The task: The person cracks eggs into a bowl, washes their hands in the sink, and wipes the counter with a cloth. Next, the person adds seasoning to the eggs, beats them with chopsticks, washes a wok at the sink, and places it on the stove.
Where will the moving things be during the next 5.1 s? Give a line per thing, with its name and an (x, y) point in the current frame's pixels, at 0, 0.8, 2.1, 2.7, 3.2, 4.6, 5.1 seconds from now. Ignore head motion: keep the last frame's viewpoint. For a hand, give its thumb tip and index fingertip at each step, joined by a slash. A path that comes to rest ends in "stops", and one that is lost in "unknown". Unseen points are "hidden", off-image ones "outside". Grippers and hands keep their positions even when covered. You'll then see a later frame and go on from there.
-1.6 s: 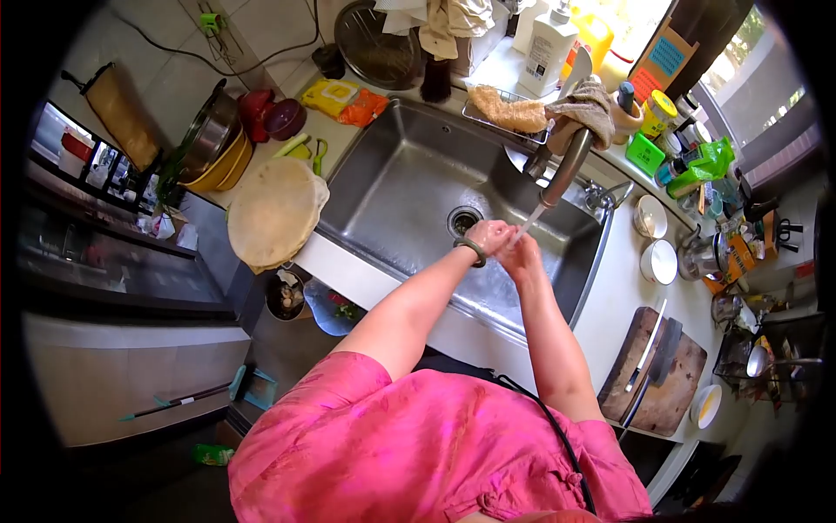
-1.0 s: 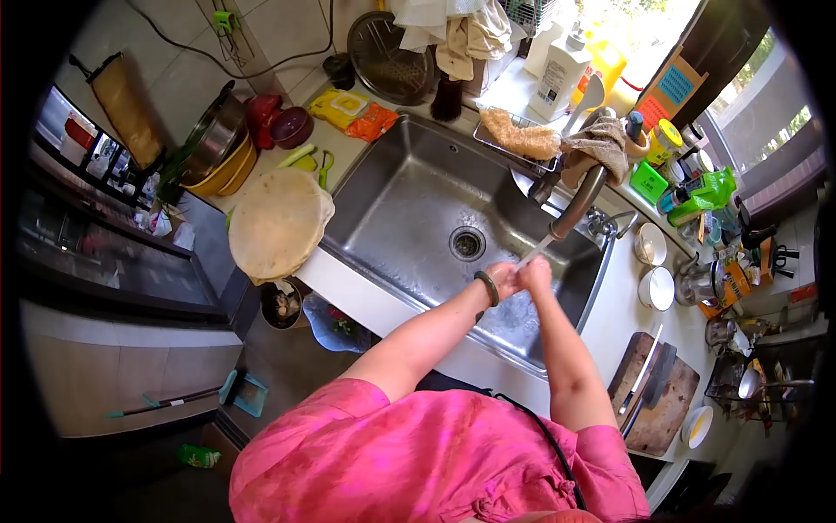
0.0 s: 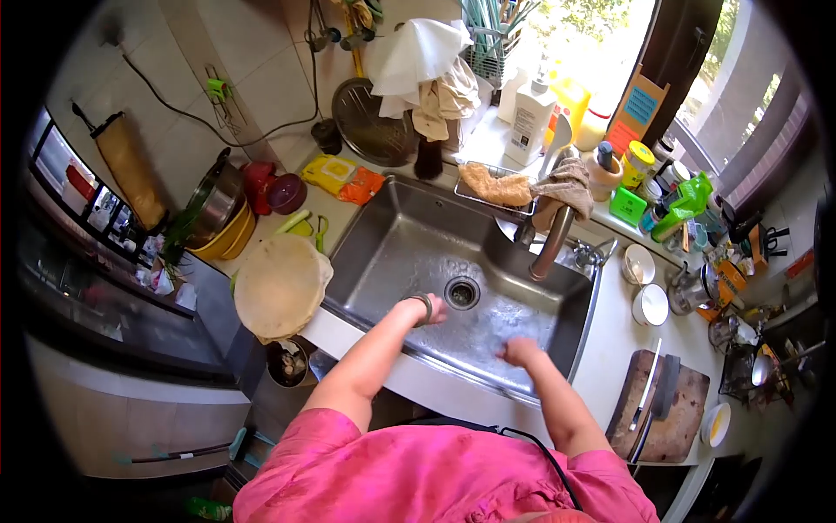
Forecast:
brown patterned cloth: (564, 190) (536, 234) (490, 338) (564, 205) (558, 206) stops
left hand: (454, 301)/(458, 296) (477, 286)/(500, 292) (498, 328)/(510, 320) (520, 171)/(516, 145) (414, 310)/(425, 310) (401, 316)/(418, 324) (546, 426)/(546, 427)
right hand: (510, 355)/(506, 348) (503, 300)/(511, 302) (522, 322)/(518, 304) (607, 199)/(613, 173) (536, 9)/(555, 14) (730, 2)/outside (627, 399)/(632, 388)

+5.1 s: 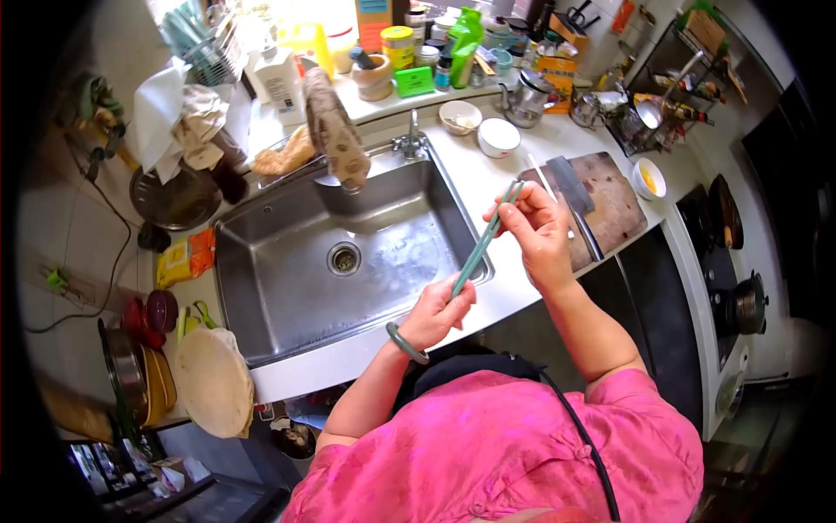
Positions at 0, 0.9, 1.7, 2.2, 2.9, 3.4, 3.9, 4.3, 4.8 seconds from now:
pair of teal chopsticks: (486, 239) (467, 264) (474, 270) (477, 261) (531, 159) (527, 198) (518, 211) (517, 215) (508, 219)
teal flip-lid seasoning jar: (499, 61) (499, 61) (499, 61) (500, 58) (549, 145) (556, 198) (553, 211) (552, 212) (540, 211)
small teal seasoning spoon: hidden hidden hidden hidden (555, 130) (567, 202) (576, 216) stops
left hand: (469, 293)/(472, 295) (471, 267)/(486, 267) (480, 273)/(493, 273) (486, 264)/(498, 264) (556, 163)/(544, 164) (563, 204)/(551, 204) (562, 220)/(541, 215) (562, 223)/(539, 215) (552, 224)/(529, 217)
right hand: (501, 209)/(498, 198) (525, 49)/(528, 51) (510, 57)/(514, 59) (513, 53)/(514, 59) (570, 127)/(563, 131) (583, 204)/(584, 205) (597, 226)/(597, 222) (586, 225)/(589, 222) (587, 213)/(587, 214)

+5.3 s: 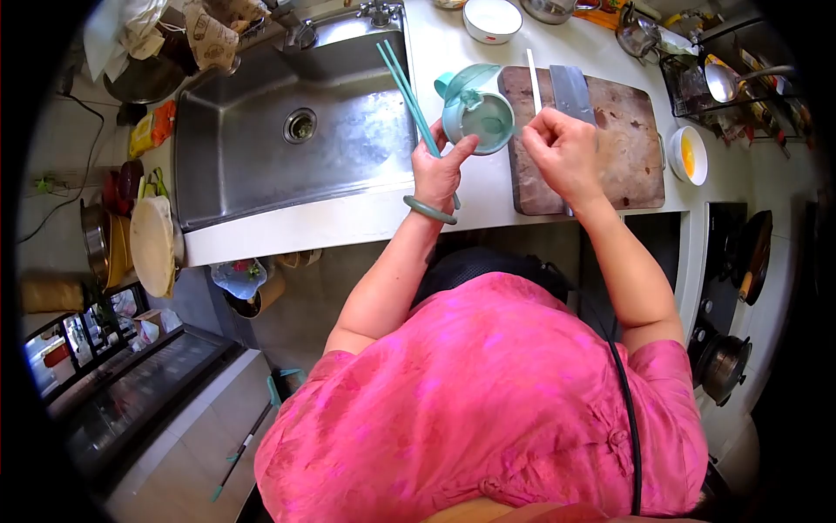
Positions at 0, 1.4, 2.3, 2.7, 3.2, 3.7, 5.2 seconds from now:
pair of teal chopsticks: (417, 120) (590, 109) (652, 139) (644, 139) (634, 140) (625, 132) (369, 181)
teal flip-lid seasoning jar: (478, 120) (630, 130) (675, 146) (668, 143) (660, 140) (657, 137) outside
small teal seasoning spoon: (509, 132) (650, 151) (711, 173) (721, 174) (722, 170) (670, 155) hidden
left hand: (477, 139)/(459, 119) (626, 143)/(610, 128) (666, 148)/(655, 151) unknown
right hand: (532, 131)/(535, 135) (660, 161)/(658, 167) (723, 193)/(721, 197) (725, 187)/(722, 189) (726, 185)/(724, 187) (686, 167)/(683, 162) outside

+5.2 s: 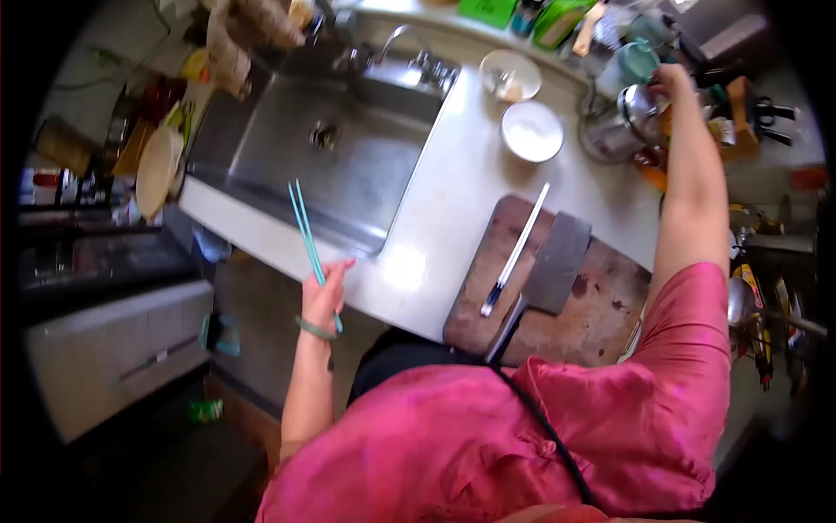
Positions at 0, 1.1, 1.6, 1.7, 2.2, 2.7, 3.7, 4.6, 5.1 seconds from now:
brown patterned cloth: (246, 33) (228, 36) (322, 124) (404, 257) (452, 222) (419, 183) (222, 209) (434, 119) (322, 131)
pair of teal chopsticks: (313, 252) (214, 183) (194, 186) (202, 185) (236, 179) (220, 211) (161, 275) (208, 213) (212, 195)
teal flip-lid seasoning jar: (630, 68) (579, 41) (579, 41) (579, 41) (579, 41) (579, 41) (579, 41) (579, 41) hidden
left hand: (340, 263)/(350, 267) (216, 188)/(243, 182) (199, 187)/(218, 181) (207, 185)/(227, 180) (242, 185)/(265, 186) (226, 213)/(249, 208) (165, 273)/(178, 262) (213, 215)/(234, 210) (216, 196)/(237, 192)
right hand: (650, 71)/(648, 73) outside (286, 157)/(319, 118) (360, 315)/(378, 300) (424, 234)/(444, 213) (407, 208)/(402, 185) (216, 225)/(205, 212) (426, 133)/(427, 116) (322, 158)/(329, 153)

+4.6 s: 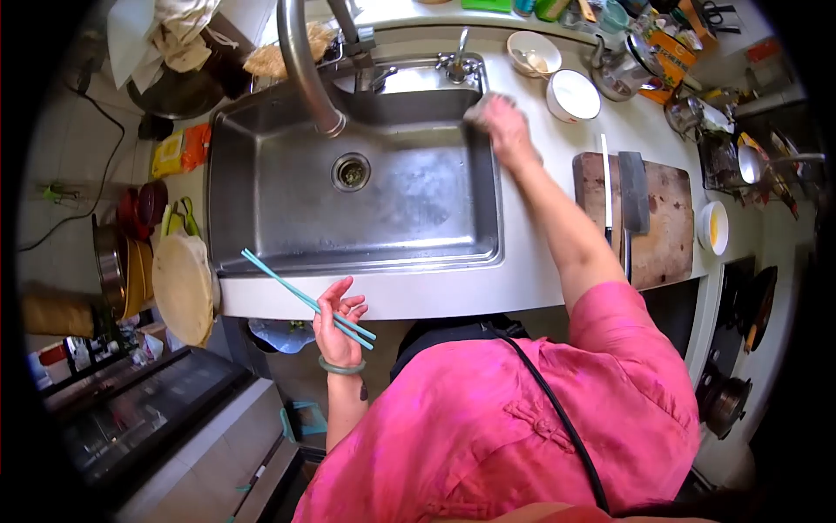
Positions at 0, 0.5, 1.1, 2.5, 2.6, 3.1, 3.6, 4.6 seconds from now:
brown patterned cloth: (489, 111) (438, 150) (373, 2) (302, 14) stops
pair of teal chopsticks: (308, 299) (311, 275) (283, 288) (200, 218) (190, 215) hidden hidden hidden
left hand: (318, 299)/(339, 281) (320, 274)/(344, 258) (296, 289)/(317, 274) (219, 235)/(249, 219) (212, 233)/(242, 213) (247, 249)/(241, 228) (275, 274)/(268, 257) (591, 313)/(594, 296)
right hand: (492, 126)/(487, 110) (471, 173)/(468, 167) (402, 33)/(409, 17) (159, 187)/(176, 188) (145, 184)/(158, 185) unknown

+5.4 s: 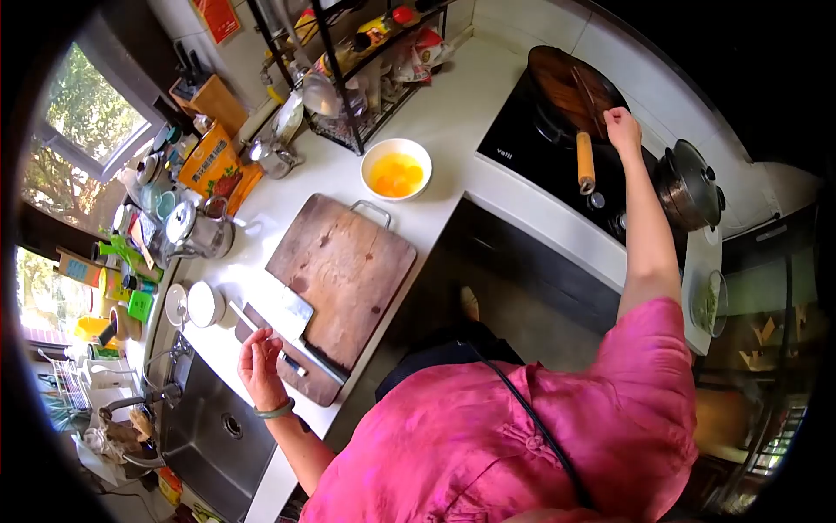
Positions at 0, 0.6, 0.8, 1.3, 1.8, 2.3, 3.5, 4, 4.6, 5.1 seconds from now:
round wooden wok lid: (579, 92) (580, 70) (601, 45) (478, 41) (472, 56) stops
black wok with wooden handle: (562, 112) (562, 112) (562, 112) (562, 112) (562, 112) (562, 112) (453, 139) (242, 409) (227, 438) (243, 422)
left hand: (254, 344)/(260, 331) (318, 310)/(320, 301) (314, 300)/(316, 291) (297, 352)/(298, 342) (314, 342)/(315, 333) (532, 136)/(529, 139) (518, 341)/(510, 323) outside (262, 514)/(262, 514) (253, 499)/(255, 500)
right hand: (606, 109)/(611, 110) (592, 68)/(600, 75) (601, 26)/(599, 30) (485, 41)/(489, 50) (479, 55)/(489, 62) (585, 38)/(580, 36) (489, 302)/(470, 311) outside (178, 439)/(172, 429) (178, 407)/(171, 395)

